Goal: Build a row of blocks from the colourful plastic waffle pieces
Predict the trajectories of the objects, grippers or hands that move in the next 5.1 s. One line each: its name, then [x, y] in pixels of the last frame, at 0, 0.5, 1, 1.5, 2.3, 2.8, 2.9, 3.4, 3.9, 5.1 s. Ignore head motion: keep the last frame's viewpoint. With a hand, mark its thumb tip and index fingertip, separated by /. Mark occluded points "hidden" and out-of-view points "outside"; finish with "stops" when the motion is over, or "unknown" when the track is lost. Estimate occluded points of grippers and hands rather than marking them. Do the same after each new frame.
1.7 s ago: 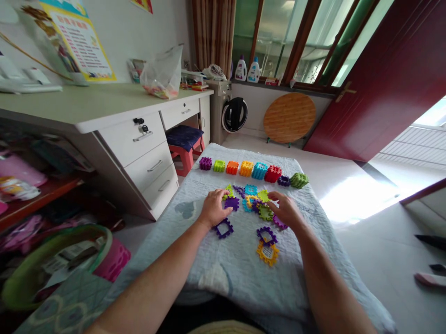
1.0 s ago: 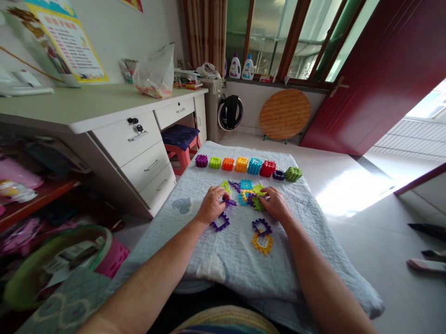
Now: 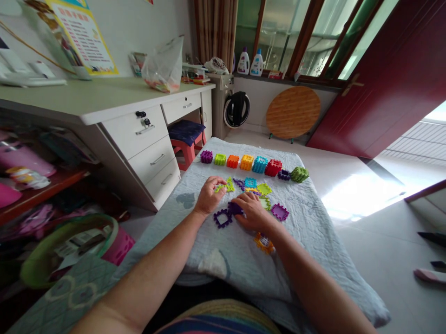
dark purple solid waffle square: [236, 208] hidden hidden hidden [236, 203] [235, 204] [234, 205] [242, 201] [295, 166] [287, 170]
dark purple waffle frame: [223, 218] [221, 219] [227, 220] [228, 219] [236, 205] [235, 206] [235, 207] [242, 202] [295, 167] [287, 171]
right hand: [237, 216]/[231, 203] [222, 227]/[219, 219] [225, 218]/[224, 212] [228, 228]/[221, 213] [236, 212]/[232, 197] [237, 213]/[230, 196] [237, 213]/[230, 197] [243, 209]/[234, 192] [294, 173]/[293, 156] [288, 176]/[286, 164]

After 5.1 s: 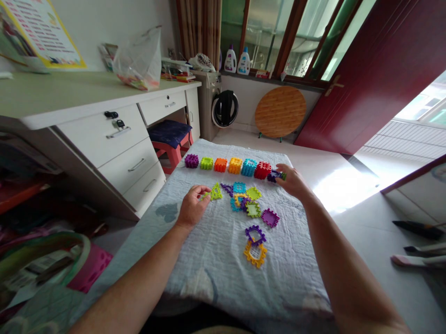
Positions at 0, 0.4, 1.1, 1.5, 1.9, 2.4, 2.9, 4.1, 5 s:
dark purple waffle frame: [256, 235] [256, 235] [256, 235] [256, 235] [256, 235] [256, 235] [256, 230] [258, 204] [264, 200]
green waffle square: [253, 210] [254, 210] [242, 212] [239, 219] stops
right hand: [277, 179]/[275, 166] [251, 219]/[250, 200] [237, 214]/[236, 207] [248, 202]/[245, 198] [253, 209]/[246, 205] [252, 227]/[248, 217] [253, 236]/[246, 225] [256, 205]/[254, 203] [259, 203]/[264, 190]

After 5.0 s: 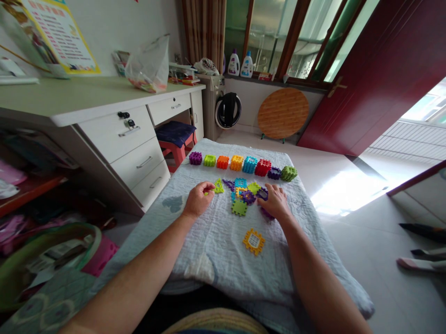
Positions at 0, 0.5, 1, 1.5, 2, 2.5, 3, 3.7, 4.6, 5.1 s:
dark purple waffle frame: [263, 194] [251, 194] [249, 193] [249, 194] [248, 194] [247, 194] [249, 195] [250, 195] [252, 193] [261, 193]
small dark purple waffle piece: [248, 198] [248, 195] [248, 194] [248, 194] [247, 194] [247, 195] [249, 196] [250, 196] [252, 194] [261, 194]
right hand: [259, 198]/[263, 186] [247, 198]/[250, 188] [244, 196]/[249, 191] [244, 196]/[250, 192] [242, 197]/[249, 190] [243, 197]/[247, 188] [245, 198]/[248, 188] [247, 200]/[249, 188] [249, 197]/[251, 184] [258, 196]/[263, 188]

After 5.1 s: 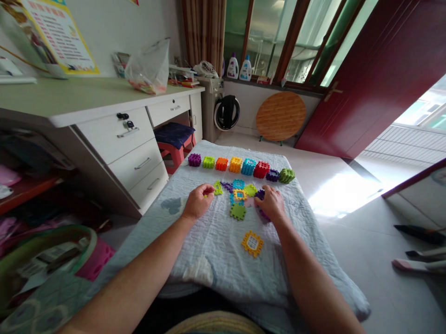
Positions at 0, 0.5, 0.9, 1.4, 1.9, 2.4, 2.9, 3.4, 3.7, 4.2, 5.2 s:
dark purple waffle frame: [260, 195] [261, 196] [260, 195] [260, 195] [272, 171] [277, 169] [275, 171] stops
small dark purple waffle piece: [260, 196] [261, 197] [260, 196] [260, 196] [271, 172] [277, 170] [275, 171] [273, 173] [274, 173] [274, 173] hidden
magenta waffle square: [265, 214] [265, 214] [265, 214] [265, 214] [265, 214] [265, 214] [265, 214] [265, 214] [265, 214] [268, 206] [266, 200]
right hand: [257, 198]/[261, 190] [259, 200]/[264, 193] [257, 200]/[263, 194] [256, 200]/[262, 194] [268, 176]/[270, 167] [277, 175]/[274, 168] [274, 176]/[272, 168] [274, 176]/[273, 165] [280, 180]/[279, 172] [265, 217]/[263, 205] [266, 208]/[263, 194]

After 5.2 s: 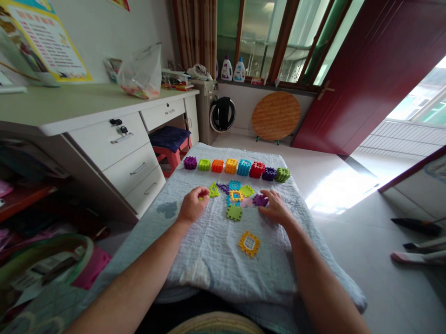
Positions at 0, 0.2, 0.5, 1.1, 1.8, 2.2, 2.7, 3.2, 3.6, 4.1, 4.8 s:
magenta waffle square: [260, 200] [255, 198] [235, 206] [226, 207] [189, 160] stops
dark purple waffle triangle: [223, 187] [223, 187] [223, 187] [223, 187] [223, 187] [223, 187] [223, 187] [223, 187] [225, 188] [233, 188] [251, 191]
yellow waffle frame: [236, 196] [236, 196] [236, 196] [236, 196] [236, 196] [236, 196] [236, 196] [236, 196] [236, 196] [242, 194] [245, 199]
left hand: [207, 196]/[209, 194] [216, 202]/[218, 199] [235, 217]/[234, 195] [230, 218]/[229, 200] [185, 168]/[189, 157] [184, 164]/[192, 155] [186, 165]/[193, 156] [214, 178]/[219, 175] [222, 191]/[223, 186] [227, 187]/[229, 188] [236, 194]/[239, 189]
right hand: [262, 208]/[259, 194] [256, 206]/[254, 190] [239, 214]/[233, 194] [238, 213]/[233, 195] [251, 204]/[246, 193] [251, 202]/[248, 195] [250, 202]/[248, 196] [250, 202]/[247, 196] [251, 202]/[248, 197] [247, 204]/[245, 193] [253, 196]/[253, 196]

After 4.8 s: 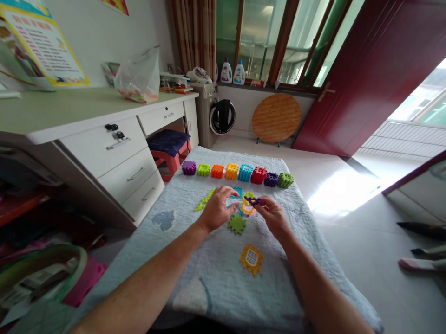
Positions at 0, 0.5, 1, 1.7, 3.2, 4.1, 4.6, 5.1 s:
dark purple waffle triangle: [253, 200] [270, 184] [270, 179] stops
yellow waffle frame with white centre: [252, 258] [252, 258] [252, 258] [252, 258] [251, 254] [264, 214] [260, 206] [260, 199]
yellow waffle frame: [247, 208] [247, 208] [247, 208] [248, 204] [259, 208] [259, 208] [260, 207] [259, 200]
left hand: [238, 203]/[240, 198] [208, 191]/[209, 188] [209, 193]/[210, 190] stops
right hand: [255, 205]/[255, 205] [267, 191]/[272, 194] [272, 179]/[273, 180] [245, 212]/[247, 200] [250, 269]/[248, 249] [266, 224]/[259, 211] [261, 212]/[257, 203] [260, 206]/[259, 197]

